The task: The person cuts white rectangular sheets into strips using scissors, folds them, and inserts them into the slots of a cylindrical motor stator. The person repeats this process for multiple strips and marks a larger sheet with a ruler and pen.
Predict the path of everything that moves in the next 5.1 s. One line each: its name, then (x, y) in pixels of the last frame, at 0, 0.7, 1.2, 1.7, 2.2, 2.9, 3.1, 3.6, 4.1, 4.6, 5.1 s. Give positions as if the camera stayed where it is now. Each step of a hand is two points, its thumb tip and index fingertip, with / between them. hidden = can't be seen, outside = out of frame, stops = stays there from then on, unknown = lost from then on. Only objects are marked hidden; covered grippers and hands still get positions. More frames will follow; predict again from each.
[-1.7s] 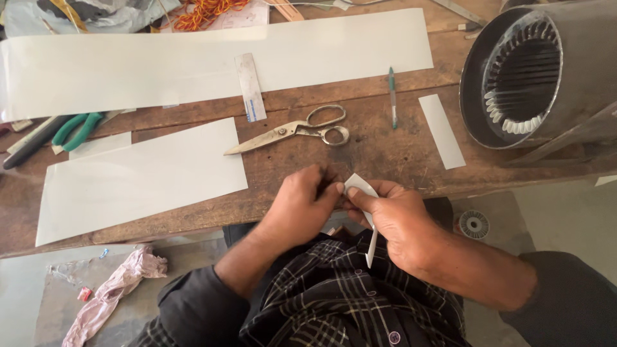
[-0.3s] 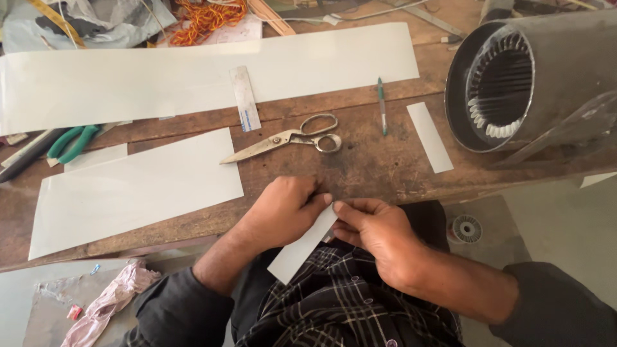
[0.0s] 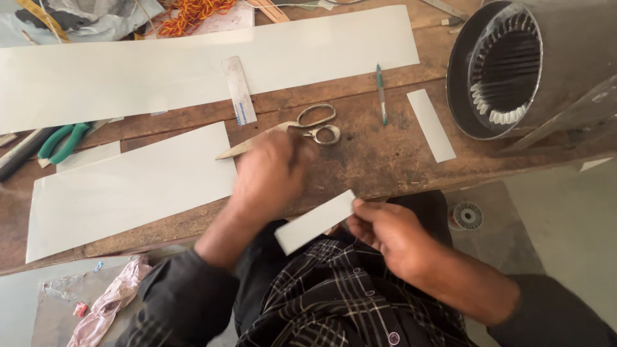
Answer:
metal scissors: (287, 128) (317, 142) (328, 164) (334, 152) (332, 156) (331, 169) (330, 170) (327, 160) (322, 150) (281, 182) (281, 183)
white paper strip: (315, 222) (334, 188) (347, 183) (349, 184) (350, 186) (345, 210) (352, 203) (342, 203) (365, 174) stops
left hand: (307, 151)/(298, 148) (324, 158)/(324, 160) (358, 168)/(339, 161) (366, 159)/(347, 153) (365, 163)/(345, 154) (363, 170)/(339, 163) (360, 177)/(341, 165) (363, 168)/(340, 148) (351, 148)/(338, 140) (315, 179)/(298, 171) (315, 178)/(298, 170)
right hand: (357, 204)/(350, 211) (376, 177)/(367, 188) (376, 184)/(367, 195) (376, 184)/(368, 195) (375, 184)/(369, 196) (376, 186)/(365, 198) (375, 189)/(365, 198) (378, 180)/(366, 192) (353, 184)/(347, 194) (330, 189)/(327, 197) (327, 191)/(320, 204)

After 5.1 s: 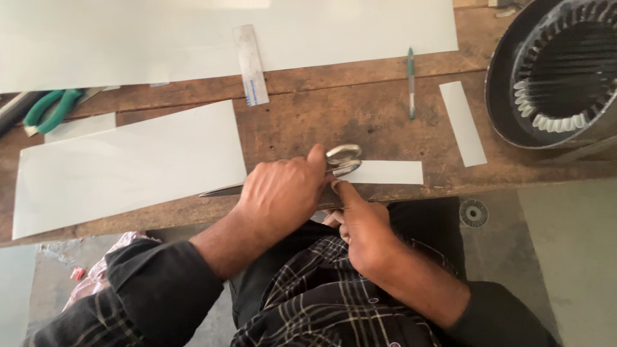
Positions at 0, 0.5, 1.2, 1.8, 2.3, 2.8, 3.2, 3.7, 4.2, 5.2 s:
metal scissors: (291, 177) (288, 171) (285, 173) (303, 166) (368, 137) (283, 182) (273, 176) (273, 174) (271, 161) (342, 154)
white paper strip: (378, 173) (378, 173) (377, 170) (370, 186) (380, 173) (364, 163) (361, 168) (361, 170) (359, 168) (358, 182)
left hand: (328, 172)/(310, 161) (326, 171)/(305, 152) (327, 175)/(304, 162) (334, 169)/(318, 165) (407, 158)/(385, 129) (319, 178)/(301, 166) (310, 169)/(291, 161) (308, 167)/(290, 156) (316, 162)/(286, 144) (380, 163)/(358, 146)
right hand: (338, 185)/(328, 199) (338, 187)/(333, 204) (338, 186)/(334, 203) (406, 191)/(397, 203) (351, 190)/(344, 200) (339, 178)/(324, 189) (338, 180)/(331, 194) (336, 185)/(329, 202) (337, 181)/(332, 189) (385, 185)/(376, 190)

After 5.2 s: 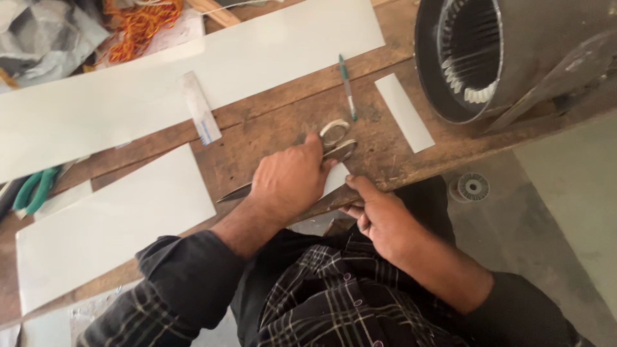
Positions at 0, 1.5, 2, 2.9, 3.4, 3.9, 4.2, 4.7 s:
metal scissors: (297, 164) (246, 128) stops
white paper strip: (328, 185) (339, 175) (343, 206) (390, 127) (448, 88) hidden hidden hidden
left hand: (333, 164)/(312, 153) (335, 186)/(327, 166) (347, 195)/(342, 192) (411, 129)/(404, 113) (459, 85)/(456, 75) (459, 93)/(457, 83) (460, 92)/(455, 85) (464, 98)/(453, 86)
right hand: (353, 182)/(348, 188) (356, 178)/(345, 192) (372, 202)/(365, 203) (534, 140)/(516, 148) outside outside outside outside

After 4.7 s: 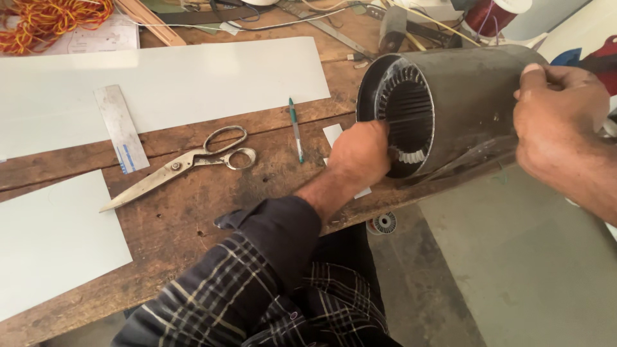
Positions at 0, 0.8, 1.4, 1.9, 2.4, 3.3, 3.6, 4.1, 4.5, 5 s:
white paper strip: (335, 138) (335, 138) (335, 138) (335, 138) (335, 138) (335, 138) (335, 138) (351, 164) (334, 191) (313, 259)
left hand: (390, 157)/(381, 145) (388, 154)/(383, 133) (381, 155)/(376, 152) (391, 150)/(382, 146) (387, 156)/(380, 145) (386, 153)/(382, 150) (384, 152)/(382, 151) (373, 224)/(351, 178) (323, 222)/(324, 215) (254, 236)/(262, 231)
right hand: (532, 68)/(526, 76) (514, 80)/(521, 105) (508, 78)/(516, 100) (504, 81)/(515, 104) (501, 84)/(512, 107) (502, 85)/(518, 104) (497, 85)/(519, 105) (536, 60)/(531, 65) (532, 175)/(527, 174) (304, 228)/(291, 234)

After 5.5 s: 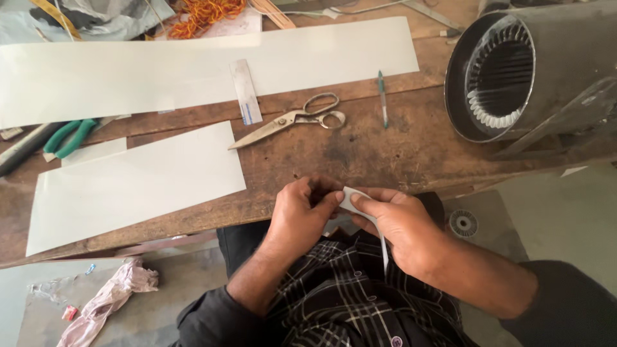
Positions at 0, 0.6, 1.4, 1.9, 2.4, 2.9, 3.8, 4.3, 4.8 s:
white paper strip: (374, 218) (373, 219) (376, 220) (374, 221) (374, 220) (373, 215) (375, 209) (369, 204) (360, 213)
left hand: (340, 195)/(337, 193) (338, 197)/(341, 200) (342, 191)/(341, 193) (341, 192)/(343, 193) (338, 195)/(336, 195) (340, 190)/(330, 185) (340, 186)/(332, 186) (334, 185)/(339, 190) (327, 177)/(324, 177)
right hand: (356, 196)/(348, 195) (352, 202)/(347, 204) (352, 198)/(348, 199) (352, 198)/(348, 199) (349, 199)/(345, 199) (350, 195)/(345, 195) (356, 189)/(349, 187) (357, 184)/(351, 184) (346, 184)/(341, 190)

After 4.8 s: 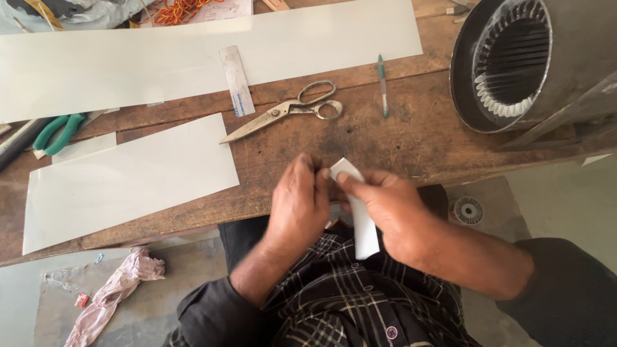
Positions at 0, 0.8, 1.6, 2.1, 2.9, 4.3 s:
white paper strip: (359, 206) (318, 160) (363, 202) (362, 205) (362, 206) (367, 208)
left hand: (323, 170)/(321, 170) (275, 164)/(280, 169) (330, 178)/(326, 175) (329, 181)/(331, 182) (327, 181)/(327, 183) (334, 181)/(328, 178)
right hand: (344, 177)/(339, 183) (387, 145)/(382, 152) (346, 183)/(341, 184) (344, 186)/(339, 188) (345, 187)/(342, 187) (348, 183)/(341, 183)

